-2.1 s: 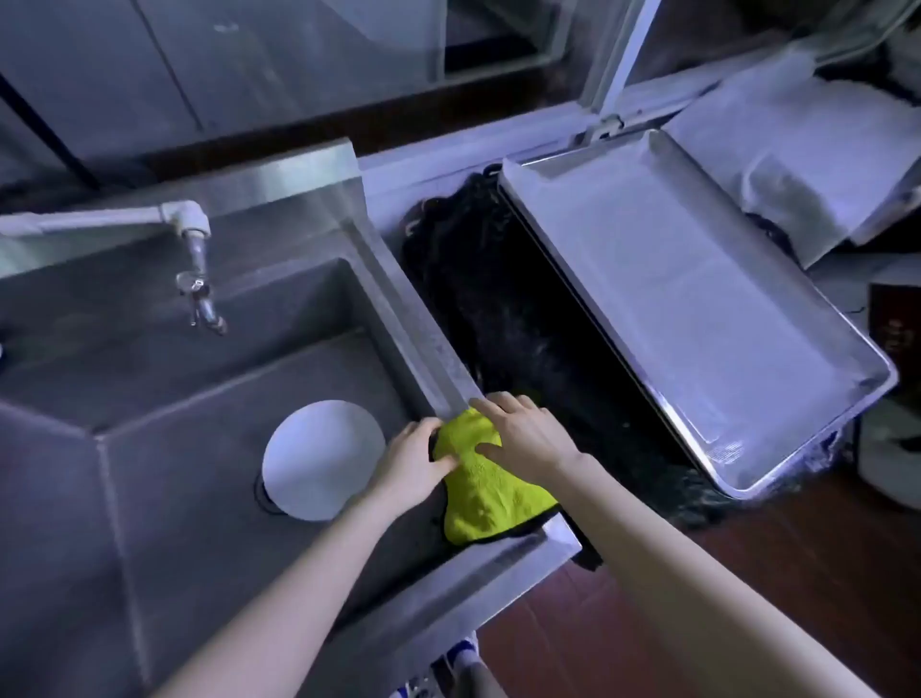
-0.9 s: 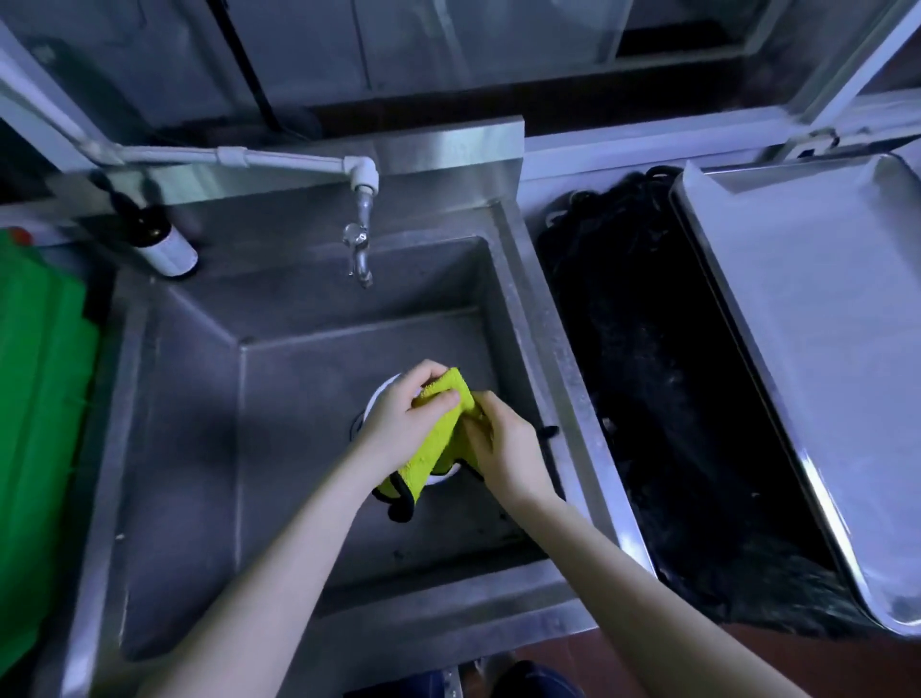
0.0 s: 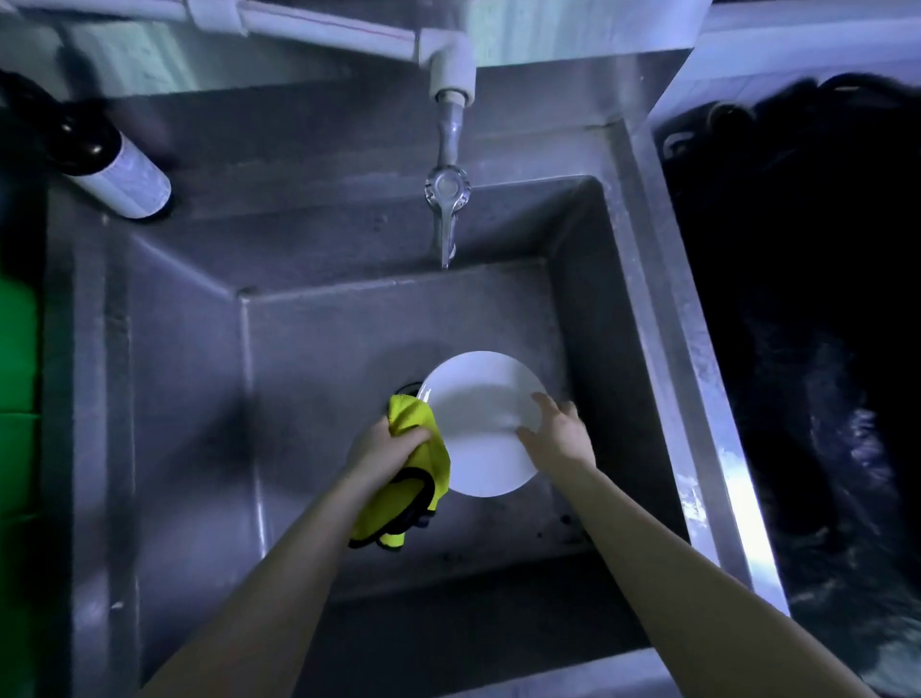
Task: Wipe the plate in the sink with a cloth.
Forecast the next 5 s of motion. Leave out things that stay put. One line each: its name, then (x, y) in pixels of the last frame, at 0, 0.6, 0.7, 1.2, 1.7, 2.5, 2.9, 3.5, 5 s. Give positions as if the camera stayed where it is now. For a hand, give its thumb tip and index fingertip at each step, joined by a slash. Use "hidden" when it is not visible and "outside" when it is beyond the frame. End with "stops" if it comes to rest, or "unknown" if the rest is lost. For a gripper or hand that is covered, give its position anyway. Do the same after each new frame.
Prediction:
yellow cloth with black trim: (406, 475) (413, 462) (409, 469) (369, 494) (283, 456) (319, 575) (349, 497) (256, 471) (396, 461)
white plate: (485, 423) (483, 423) (480, 426) (464, 441) (449, 458) (415, 483) (449, 487) (459, 531) (590, 493)
left hand: (431, 431)/(419, 429) (433, 418)/(420, 421) (429, 423)/(413, 423) (388, 440)/(379, 444) (277, 472)/(236, 455) (466, 616)/(495, 537) (400, 489)/(357, 396) (378, 429)/(326, 317) (520, 583)/(539, 387)
right hand: (522, 429)/(536, 393) (530, 426)/(546, 401) (531, 427)/(548, 405) (527, 417)/(527, 414) (540, 424)/(520, 420) (535, 439)/(507, 490) (580, 426)/(542, 471) (605, 421)/(568, 476) (783, 428)/(671, 424)

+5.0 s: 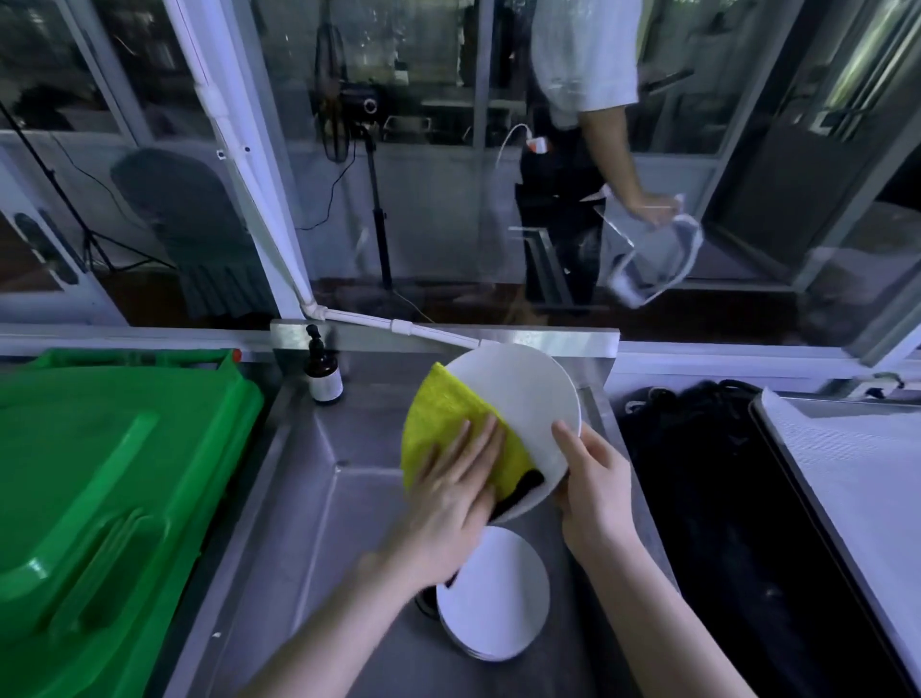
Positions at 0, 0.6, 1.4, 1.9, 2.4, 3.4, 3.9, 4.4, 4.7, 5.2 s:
yellow cloth with black trim: (458, 439) (455, 441) (434, 476) (442, 496) (430, 493) (437, 495) (449, 487) (429, 501) (455, 507) (439, 500)
white plate: (504, 427) (509, 442) (512, 487) (503, 453) (504, 490) (506, 471) (506, 451) (511, 522) (508, 457) (521, 540)
left hand: (490, 485)/(501, 428) (477, 481)/(479, 420) (465, 418)/(426, 426) (424, 421)/(416, 457) (435, 416)/(414, 452) (438, 414)/(416, 454) (428, 412)/(417, 456) (471, 430)/(425, 451) (428, 430)/(425, 471) (492, 438)/(443, 448)
right hand: (552, 426)/(542, 446) (559, 434)/(542, 441) (547, 415)/(549, 442) (563, 385)/(571, 420) (539, 404)/(566, 441) (560, 404)/(578, 448) (573, 389)/(597, 442) (507, 424)/(554, 444) (565, 386)/(585, 436) (516, 425)/(567, 449)

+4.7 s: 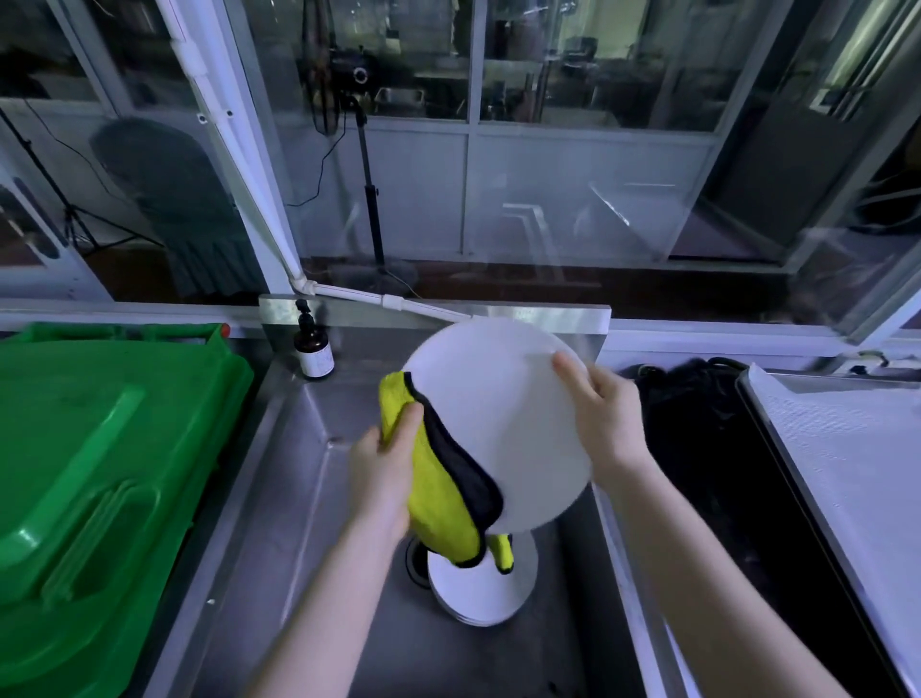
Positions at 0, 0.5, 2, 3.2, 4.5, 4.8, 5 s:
yellow cloth with black trim: (443, 475) (427, 467) (418, 483) (421, 473) (409, 481) (436, 482) (413, 471)
white plate: (497, 426) (507, 505) (506, 466) (492, 444) (497, 493) (473, 418) (458, 410)
left hand: (417, 400)/(414, 440) (480, 408)/(432, 417) (446, 411)/(414, 435) (418, 387)/(410, 424) (449, 407)/(425, 431) (405, 420)/(410, 435) (382, 408)/(389, 424)
right hand: (553, 356)/(573, 406) (504, 394)/(554, 418) (534, 385)/(568, 422) (542, 371)/(545, 410) (495, 398)/(516, 422) (550, 397)/(530, 431) (522, 405)/(532, 383)

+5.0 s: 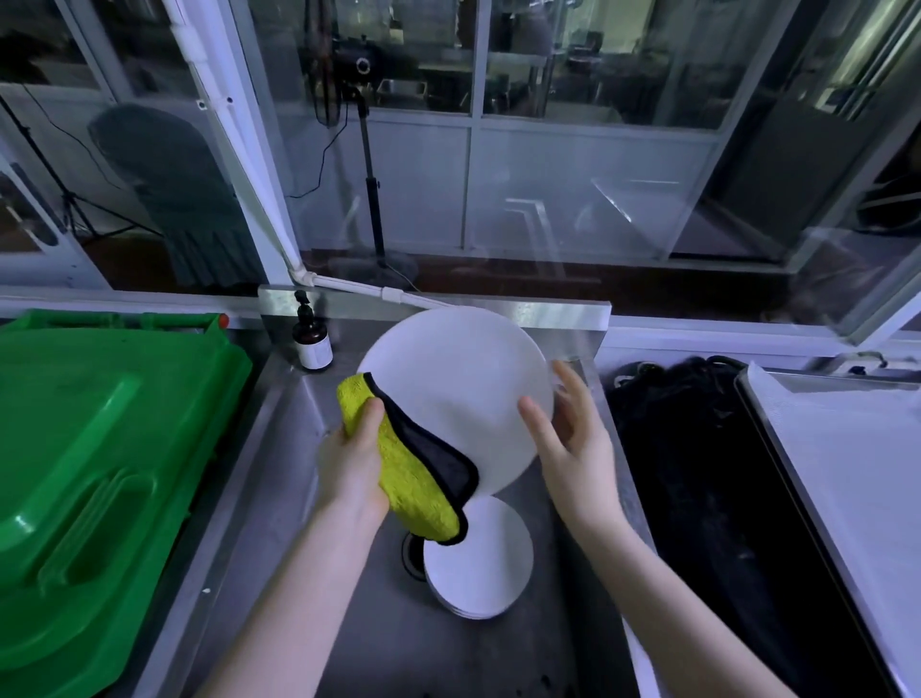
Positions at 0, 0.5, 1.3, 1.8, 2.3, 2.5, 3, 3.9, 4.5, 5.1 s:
yellow cloth with black trim: (410, 463) (395, 447) (439, 405) (450, 412) (438, 438) (442, 424) (429, 451) (450, 437) (442, 434) (433, 401)
white plate: (456, 403) (459, 408) (494, 429) (501, 446) (507, 435) (493, 428) (502, 369) (499, 388) (483, 404) (482, 404)
left hand: (380, 400)/(387, 416) (350, 356)/(375, 371) (470, 388)/(464, 335) (490, 399)/(492, 341) (443, 414)/(443, 362) (456, 390)/(453, 338) (475, 459)/(468, 407) (515, 467)/(516, 403) (477, 419)/(466, 387) (472, 423)/(483, 366)
right hand: (521, 398)/(531, 376) (495, 448)/(458, 435) (514, 412)/(499, 426) (517, 426)/(501, 436) (558, 413)/(532, 414) (530, 412)/(508, 410) (555, 366)/(536, 359) (537, 381)/(516, 377) (511, 400)/(495, 400) (516, 397)/(495, 401)

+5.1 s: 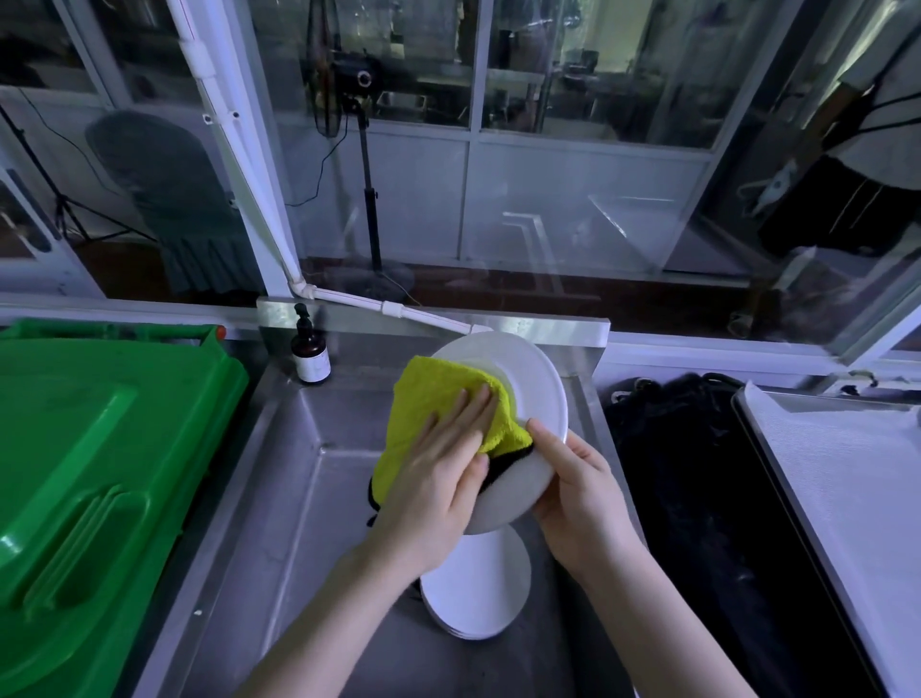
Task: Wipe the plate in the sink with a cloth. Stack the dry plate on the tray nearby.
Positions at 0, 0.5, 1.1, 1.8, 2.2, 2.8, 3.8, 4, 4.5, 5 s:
yellow cloth with black trim: (439, 425) (450, 439) (452, 457) (490, 543) (505, 594) (639, 604) (894, 621) (852, 608) (842, 614) (808, 593)
white plate: (489, 429) (498, 434) (501, 440) (575, 427) (582, 478) (695, 500) (897, 547) (856, 539) (847, 541) (868, 533)
left hand: (478, 447)/(490, 389) (493, 470)/(511, 416) (492, 481)/(508, 423) (466, 464)/(483, 438) (536, 435)/(539, 463) (663, 489)/(664, 495) outside/(910, 523) (895, 556)/(882, 518) (881, 550)/(860, 510) (794, 512)/(792, 513)
right hand: (525, 423)/(502, 425) (536, 429)/(509, 426) (543, 435)/(516, 434) (632, 446)/(614, 458) (648, 552)/(619, 511) (863, 569)/(835, 559) outside outside outside (875, 559)/(864, 556)

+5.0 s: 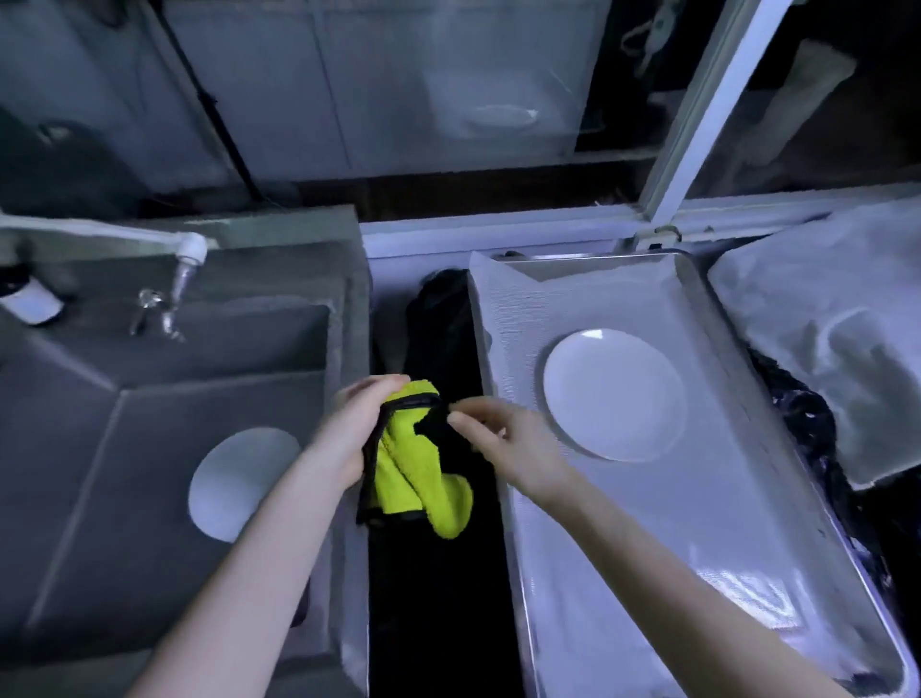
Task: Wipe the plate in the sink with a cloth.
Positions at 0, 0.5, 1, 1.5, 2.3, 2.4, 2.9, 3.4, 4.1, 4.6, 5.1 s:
yellow cloth with black trim: (410, 461) (140, 475) (146, 507) (176, 510) (137, 497) (127, 490) outside (5, 431) (6, 400) outside (9, 406)
white plate: (242, 482) (242, 482) (242, 482) (255, 487) (210, 454) (194, 443) (93, 420) (67, 365) (2, 330) outside (29, 336)
left hand: (408, 383)/(413, 384) (139, 451)/(139, 415) (156, 479)/(157, 464) (186, 493)/(187, 467) (139, 488)/(142, 451) (128, 480)/(126, 441) outside (29, 436)/(110, 397) (79, 376)/(50, 293) outside/(27, 308) (65, 393)/(60, 306)
right hand: (448, 418)/(444, 416) (150, 463)/(149, 442) (240, 456)/(257, 448) (273, 482)/(298, 461) (245, 443)/(239, 427) (231, 428)/(225, 412) (137, 401)/(116, 368) (126, 361)/(98, 350) (77, 331)/(46, 325) (58, 330)/(17, 312) (103, 320)/(75, 294)

